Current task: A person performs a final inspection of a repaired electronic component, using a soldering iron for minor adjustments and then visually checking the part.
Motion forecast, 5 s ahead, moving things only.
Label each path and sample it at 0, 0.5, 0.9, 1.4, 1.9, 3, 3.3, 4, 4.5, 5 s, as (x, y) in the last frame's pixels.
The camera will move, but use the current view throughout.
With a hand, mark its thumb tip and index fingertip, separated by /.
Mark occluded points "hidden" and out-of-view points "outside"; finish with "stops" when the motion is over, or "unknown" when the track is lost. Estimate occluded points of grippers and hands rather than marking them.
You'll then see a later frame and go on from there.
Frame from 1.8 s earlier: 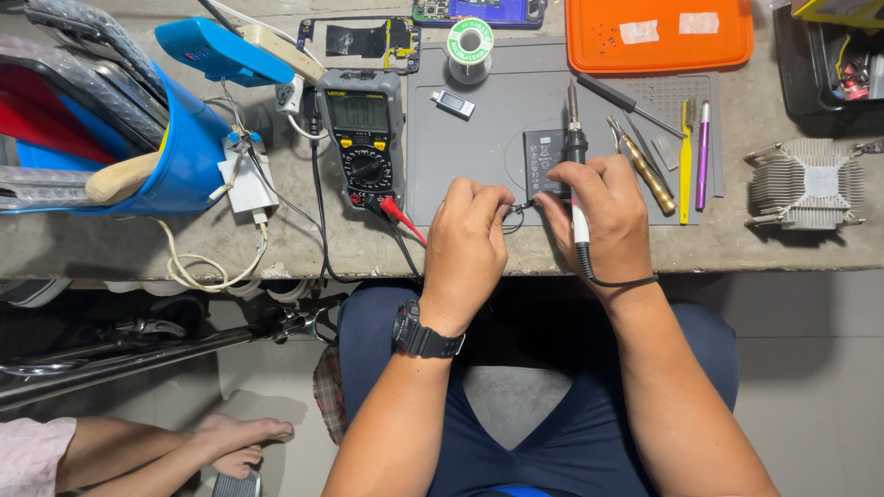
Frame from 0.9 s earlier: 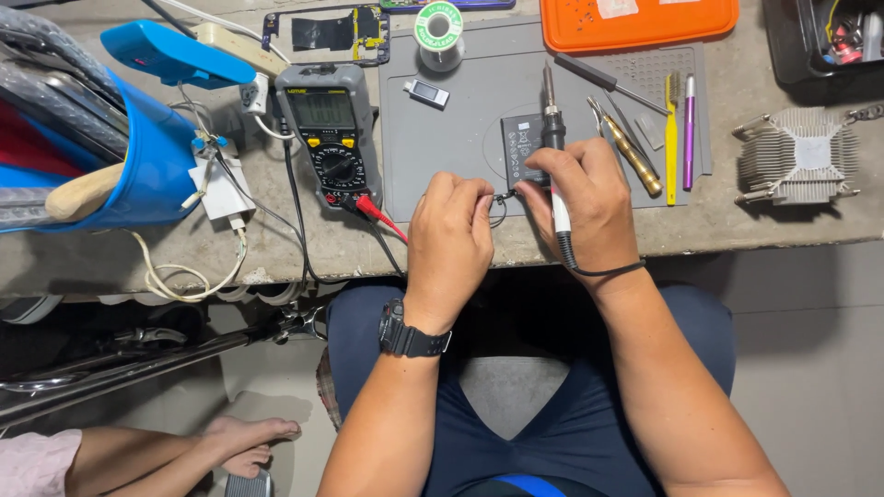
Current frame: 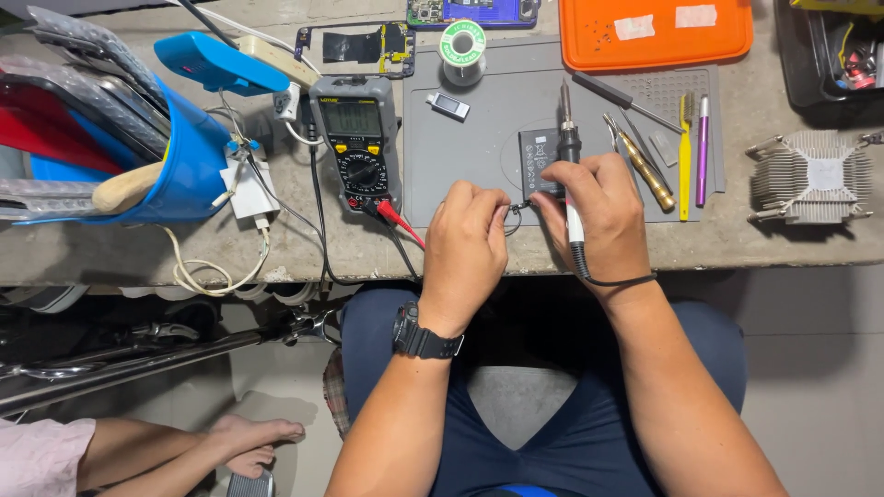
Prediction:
soldering iron with white and black handle: (570, 182) (572, 183) (573, 185) (576, 183) (575, 183) (571, 181) (570, 180) (571, 181) (571, 179) (628, 191)
right hand: (538, 191)/(547, 175) (539, 192)/(548, 176) (540, 193)/(549, 177) (543, 193)/(552, 177) (542, 190)/(551, 174) (540, 189)/(547, 173) (540, 189)/(549, 173) (540, 190)/(550, 173) (538, 190)/(547, 173) (611, 189)/(634, 157)

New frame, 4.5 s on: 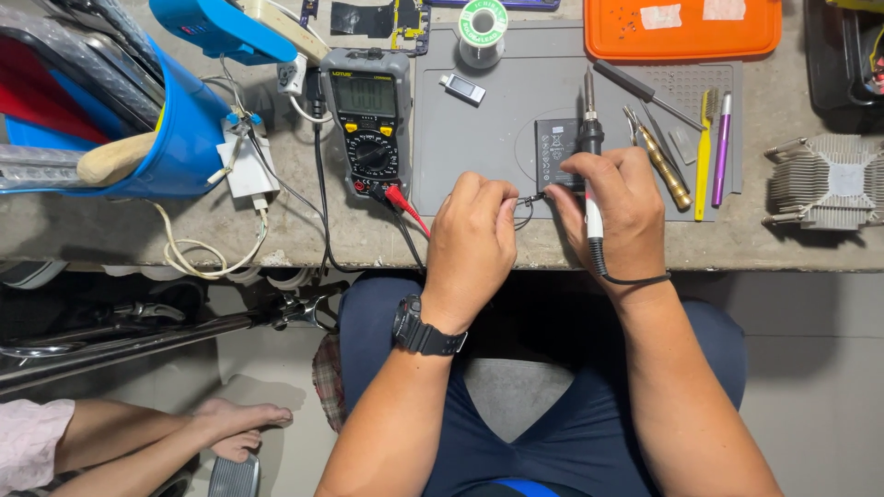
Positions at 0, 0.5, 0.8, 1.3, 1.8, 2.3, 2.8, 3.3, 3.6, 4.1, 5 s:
soldering iron with white and black handle: (593, 175) (661, 192) outside outside outside outside outside outside stops
flat black phone battery: (559, 153) (559, 153) (559, 153) (559, 153) (559, 153) (559, 153) (559, 153) (559, 153) (559, 153) (559, 153) (576, 172)
thin black wire: (522, 207) (518, 201) (524, 209) (531, 217) (534, 221) (532, 222) (531, 223) (523, 215) (513, 214) (516, 213) (505, 229)
metal heatsink stand with coil holder: (834, 182) (834, 182) (834, 182) (834, 182) (834, 182) (837, 181) (835, 202) stops
left hand: (509, 202)/(512, 199) (512, 201)/(519, 189) (522, 217)/(527, 204) (531, 231)/(535, 215) (535, 235)/(539, 216) (534, 235)/(538, 217) (532, 235)/(537, 216) (527, 230)/(527, 211) (515, 228)/(501, 193) (518, 240)/(515, 191) (514, 246)/(511, 196)
right hand: (554, 184)/(566, 168) (637, 188)/(663, 155) outside outside outside outside outside (758, 184)/outside (586, 220)/(585, 209) (700, 187)/(712, 167) (594, 175)/(580, 148)

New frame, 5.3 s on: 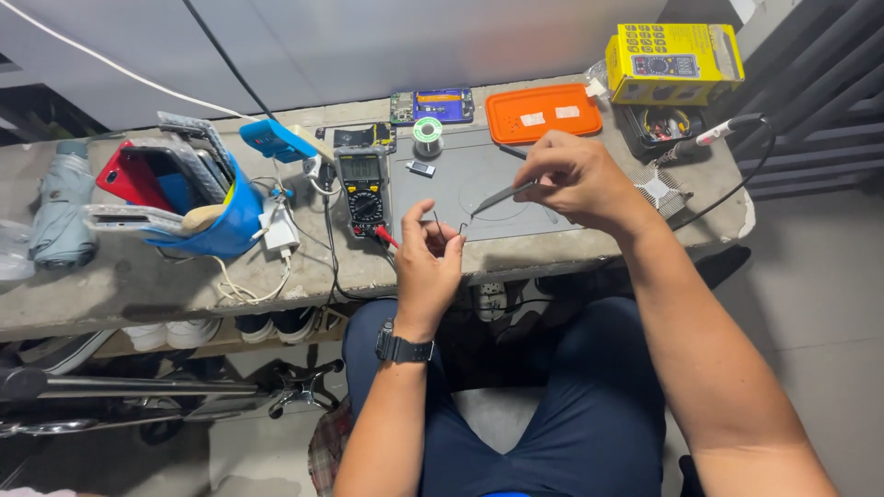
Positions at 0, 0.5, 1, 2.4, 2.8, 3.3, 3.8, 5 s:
soldering iron with white and black handle: (698, 141) (698, 141) (698, 141) (698, 141) (701, 137) (729, 172) (586, 246) (577, 251)
flat black phone battery: (503, 196) (494, 206) (478, 207) stops
thin black wire: (445, 235) (462, 241) (476, 243) (488, 238) stops
left hand: (457, 238)/(430, 204) (459, 246)/(444, 211) (469, 248)/(459, 213) (481, 244)/(469, 209) (477, 241)/(471, 210) (476, 243)/(473, 212) (484, 247)/(476, 211) (483, 249)/(475, 210)
right hand: (518, 197)/(513, 187) (507, 199)/(508, 187) (497, 193)/(488, 182) (624, 194)/(651, 173) (696, 134)/(701, 122) (752, 176)/(747, 162) (579, 236)/(589, 238) (571, 242)/(582, 243)

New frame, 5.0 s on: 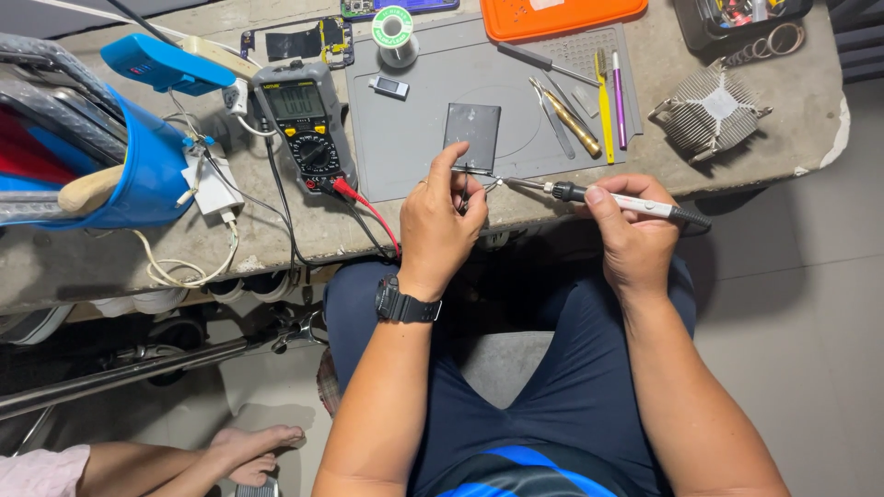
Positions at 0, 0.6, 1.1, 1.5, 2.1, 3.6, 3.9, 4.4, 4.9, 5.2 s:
soldering iron with white and black handle: (599, 197) (598, 198) (595, 206) (597, 203) (599, 203) outside outside (842, 12) (818, 25) (818, 25)
thin black wire: (483, 191) (483, 190) (484, 191) (484, 189) (473, 180) (551, 234) (558, 238) (544, 238) hidden hidden
left hand: (477, 198)/(465, 148) (477, 199)/(466, 149) (476, 199)/(467, 149) (473, 198)/(460, 146) (467, 194)/(447, 147) (533, 227)/(542, 188) (542, 236)/(559, 208) (541, 233)/(550, 210) (478, 184)/(478, 165) (444, 181)/(444, 153)
right hand: (593, 185)/(607, 185) (590, 187)/(606, 186) (585, 198)/(605, 191) (588, 196)/(607, 190) (595, 194)/(612, 190) outside outside (786, 18)/outside (645, 133)/(779, 90) (517, 152)/(502, 142)

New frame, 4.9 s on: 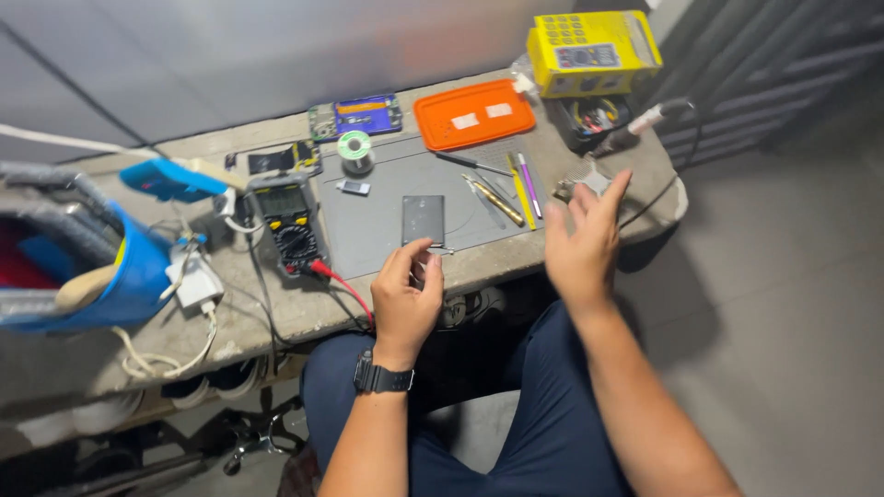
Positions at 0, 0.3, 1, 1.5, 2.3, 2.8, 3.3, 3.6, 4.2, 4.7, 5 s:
flat black phone battery: (423, 221) (423, 221) (427, 223) (421, 224) (423, 223) (428, 238) (429, 240) (430, 237) stops
left hand: (432, 258)/(430, 243) (403, 259)/(401, 237) (421, 254)/(422, 197) (429, 243)/(408, 198) (428, 221)/(409, 217) (426, 220)/(417, 202) (427, 223)/(425, 197) (427, 223)/(426, 204) (429, 223)/(425, 202) (430, 225)/(427, 206) (427, 229)/(422, 215)
right hand: (549, 210)/(624, 175) (459, 232)/(446, 226) (455, 213)/(439, 202) (466, 208)/(446, 195) (454, 215)/(457, 198) (446, 217)/(442, 204) (440, 219)/(435, 211) (438, 220)/(433, 213) (443, 223)/(436, 215) (444, 219)/(435, 217) (435, 223)/(433, 215)

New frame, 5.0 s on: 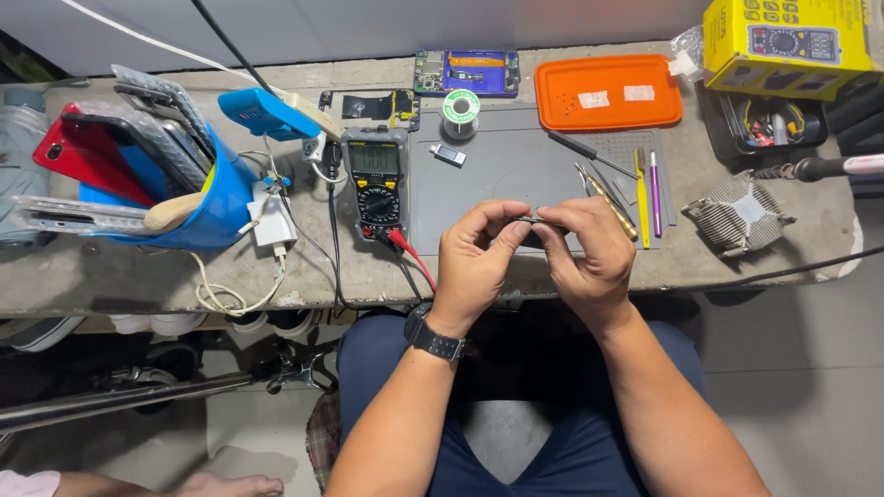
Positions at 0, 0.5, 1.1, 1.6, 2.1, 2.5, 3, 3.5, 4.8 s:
flat black phone battery: (529, 229) (530, 225) (530, 224) (533, 223) (531, 219) (532, 217) (533, 216) (532, 212) (493, 197)
left hand: (525, 223)/(524, 205) (523, 220)/(522, 204) (521, 219)/(523, 212) (521, 220)/(522, 213) (518, 219)/(516, 209) (518, 221)/(513, 215) (518, 222)/(511, 214) (515, 219)/(510, 217) (481, 224)/(477, 202)
right hand: (539, 221)/(539, 210) (537, 221)/(541, 211) (537, 219)/(541, 211) (536, 219)/(543, 203) (541, 214)/(546, 209) (547, 214)/(550, 207) (547, 212)/(551, 207) (543, 213)/(547, 206) (511, 209)/(518, 199)

